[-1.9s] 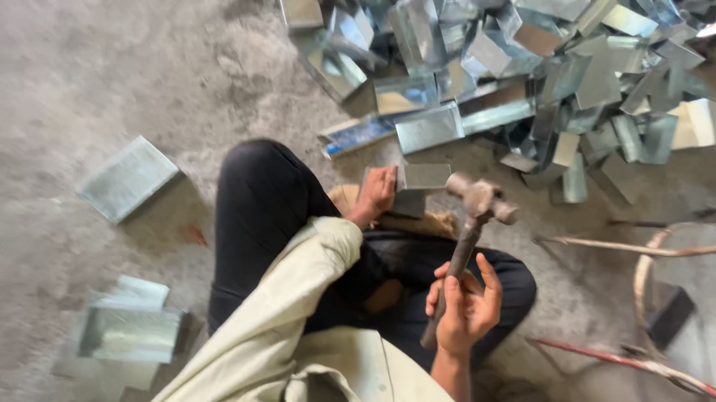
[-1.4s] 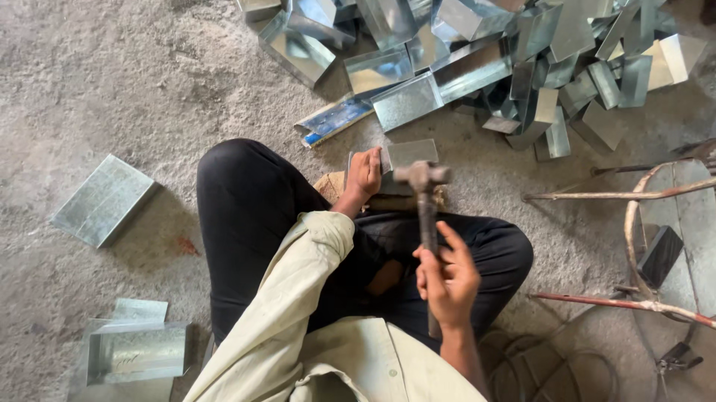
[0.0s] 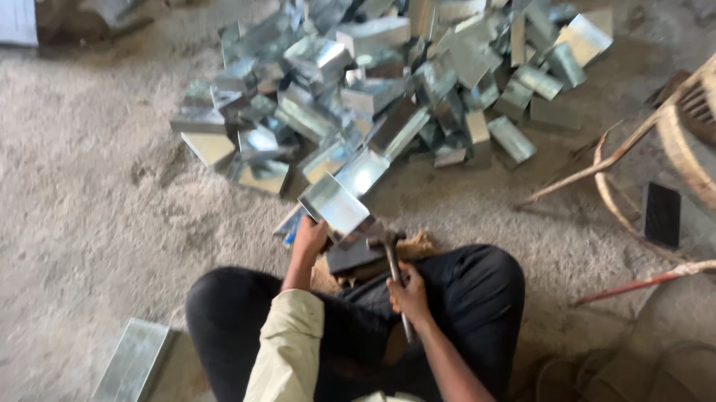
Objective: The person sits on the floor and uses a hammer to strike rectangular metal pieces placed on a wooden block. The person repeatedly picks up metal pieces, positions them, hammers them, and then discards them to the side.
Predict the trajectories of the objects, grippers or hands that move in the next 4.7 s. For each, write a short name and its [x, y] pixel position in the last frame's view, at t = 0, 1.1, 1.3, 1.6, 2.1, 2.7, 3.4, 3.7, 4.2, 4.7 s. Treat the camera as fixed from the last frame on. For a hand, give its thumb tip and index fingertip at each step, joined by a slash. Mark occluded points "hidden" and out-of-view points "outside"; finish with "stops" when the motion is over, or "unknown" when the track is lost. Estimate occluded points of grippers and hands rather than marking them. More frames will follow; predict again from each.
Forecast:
ball-peen hammer: [395, 274] [379, 262] [381, 265] [388, 271] [400, 276] [397, 271] [394, 264] [410, 255] [407, 254] [407, 232]
folded sheet-metal tray: hidden outside outside [151, 348] [340, 225] [348, 246] [341, 254] [337, 242] [336, 247] [363, 225]
left hand: [325, 218]/[318, 213] outside outside [160, 346]/[140, 344] [354, 235]/[360, 229] [343, 237]/[349, 227] [348, 240]/[360, 230] [357, 236]/[358, 222] [356, 237]/[355, 233] [363, 238]/[356, 221]
right hand: [389, 283]/[396, 266] [377, 273]/[377, 255] [378, 276]/[379, 256] [387, 276]/[386, 266] [391, 272]/[392, 264] [393, 277]/[399, 259] [390, 268]/[396, 247] [406, 263]/[416, 239] [402, 258]/[407, 233] [400, 255]/[411, 219]

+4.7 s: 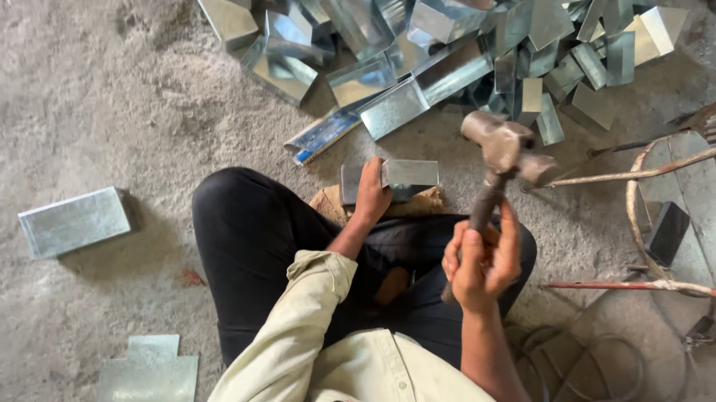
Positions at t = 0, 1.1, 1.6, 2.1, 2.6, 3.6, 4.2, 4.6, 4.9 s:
ball-peen hammer: [483, 210] [424, 203] [459, 229] [460, 233] [423, 225] [443, 231] [434, 249] [440, 240] [422, 224]
folded sheet-metal tray: [405, 176] [403, 176] [364, 178] [358, 171] [360, 167] [365, 188] [363, 190] [360, 202] [358, 204]
left hand: [385, 184]/[385, 165] [385, 185]/[382, 161] [376, 177]/[379, 161] [387, 198]/[375, 181] [383, 186]/[371, 180] [388, 164]/[369, 187] [374, 186]/[390, 165] [365, 184]/[379, 169] [365, 183]/[382, 174]
right hand: [467, 232]/[492, 196] [417, 215]/[424, 184] [455, 238]/[466, 212] [458, 242]/[470, 215] [420, 229]/[428, 206] [440, 243]/[450, 217] [432, 254]/[438, 233] [435, 253]/[446, 229] [418, 228]/[428, 207]

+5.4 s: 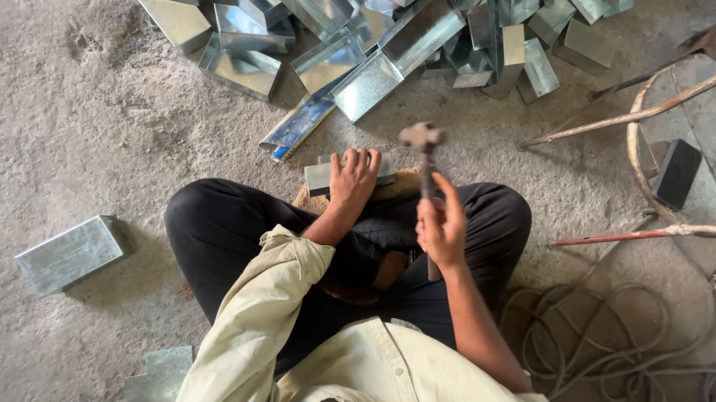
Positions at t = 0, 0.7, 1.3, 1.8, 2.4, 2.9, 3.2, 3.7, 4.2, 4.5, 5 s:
ball-peen hammer: [427, 191] [436, 190] [391, 180] [395, 175] [458, 173] [439, 176] [425, 177] [417, 200] [432, 190] [403, 202] [405, 202]
folded sheet-metal tray: [349, 175] [347, 167] [385, 152] [385, 151] [341, 164] [338, 165] [336, 164] [334, 173] [342, 153] stops
left hand: [366, 165]/[369, 149] [364, 166]/[364, 147] [369, 165]/[363, 140] [367, 166]/[364, 143] [358, 154]/[357, 146] [354, 156]/[354, 145] [352, 155]/[353, 147] [351, 157]/[349, 130] [371, 176]/[356, 165] [359, 171]/[356, 166] [358, 170]/[356, 163]
right hand: [420, 202]/[428, 174] [435, 205]/[446, 170] [390, 197]/[394, 160] [391, 197]/[398, 161] [446, 197]/[461, 167] [430, 194]/[441, 168] [420, 193]/[429, 167] [410, 205]/[418, 184] [423, 212]/[437, 187] [397, 206]/[405, 185] [400, 209]/[408, 186]

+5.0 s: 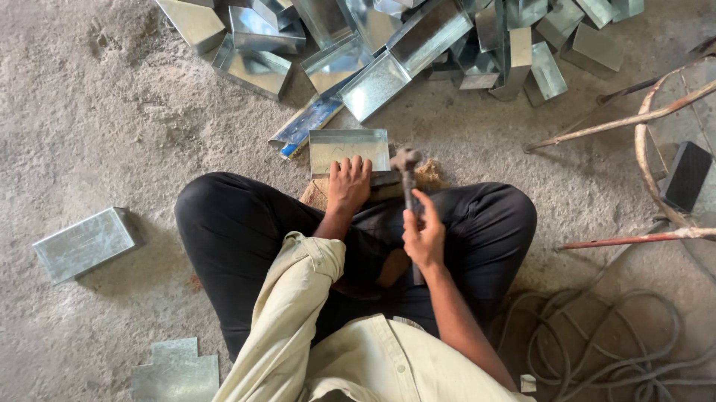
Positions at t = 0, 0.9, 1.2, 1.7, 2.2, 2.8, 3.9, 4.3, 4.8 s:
ball-peen hammer: [411, 205] [458, 214] [415, 218] [425, 229] [406, 222] [410, 203] [399, 195] [414, 203] [406, 207]
folded sheet-metal tray: [349, 152] [353, 176] [352, 177] [376, 147] [382, 146] [350, 162] hidden hidden hidden
folded sheet-metal tray: [84, 245] [84, 245] [84, 245] [84, 245] [84, 245] [84, 245] [84, 245] [102, 250] [163, 229]
left hand: [365, 174]/[363, 167] [376, 151]/[362, 172] [375, 152]/[363, 171] [352, 141]/[362, 157] [352, 146]/[363, 157] [366, 159]/[359, 152] [158, 178]/[105, 140] [145, 264]/[95, 226] [189, 245]/[131, 221]
right hand: [405, 212]/[413, 190] [457, 232]/[466, 207] [414, 230]/[421, 210] [424, 254]/[436, 223] [402, 238]/[409, 210] [401, 211]/[411, 189] [386, 206]/[401, 182] [398, 211]/[418, 190] [393, 211]/[414, 193]

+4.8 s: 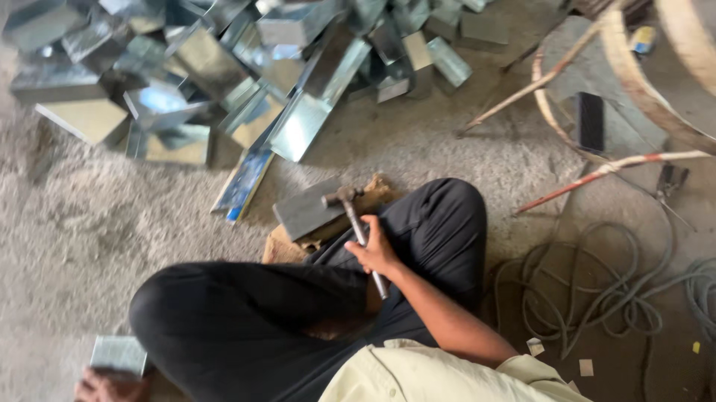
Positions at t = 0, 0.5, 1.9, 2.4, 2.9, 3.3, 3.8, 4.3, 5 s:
ball-peen hammer: [360, 234] [360, 234] [366, 203] [363, 194] [366, 200] [365, 179] [318, 202] [333, 202] [387, 203]
folded sheet-metal tray: [117, 360] hidden [286, 209] [287, 208] [283, 209] [312, 186] [312, 186] [314, 189] [275, 200]
right hand: [349, 243]/[363, 217] [349, 240]/[358, 217] [361, 206]/[365, 178] [358, 197]/[358, 171] [364, 203]/[362, 176] [366, 203]/[365, 165] [325, 208]/[318, 177] [340, 211]/[332, 186] [386, 219]/[390, 189]

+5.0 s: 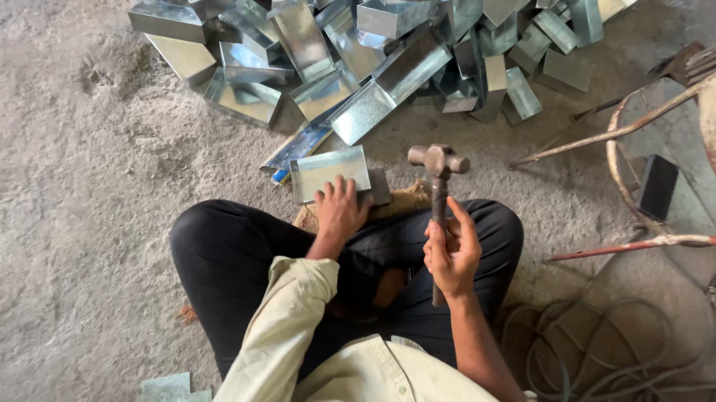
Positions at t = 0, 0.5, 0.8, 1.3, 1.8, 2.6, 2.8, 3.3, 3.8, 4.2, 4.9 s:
ball-peen hammer: [439, 212] [400, 213] [467, 219] [427, 219] [425, 218] [414, 237] [415, 224] [406, 225] [405, 230] [396, 220] [425, 210]
folded sheet-metal tray: [330, 174] [333, 171] [331, 191] [334, 192] [335, 196] [348, 199] [351, 198] [334, 189] [319, 198] [322, 201] [328, 185]
left hand: [364, 197]/[351, 176] [354, 192]/[352, 185] [362, 170]/[351, 184] [362, 167]/[351, 184] [361, 169]/[351, 186] [368, 204]/[357, 176] [376, 219]/[353, 170] [350, 189]/[345, 154] [349, 180]/[345, 164] [333, 184]/[343, 170] [349, 183]/[353, 167]
right hand: [433, 227]/[446, 200] [396, 223]/[403, 200] [452, 246]/[476, 220] [422, 232]/[430, 207] [420, 229]/[426, 205] [406, 243]/[412, 219] [406, 234]/[416, 212] [397, 232]/[408, 211] [396, 235]/[416, 207] [390, 231]/[402, 206] [415, 229]/[433, 198]

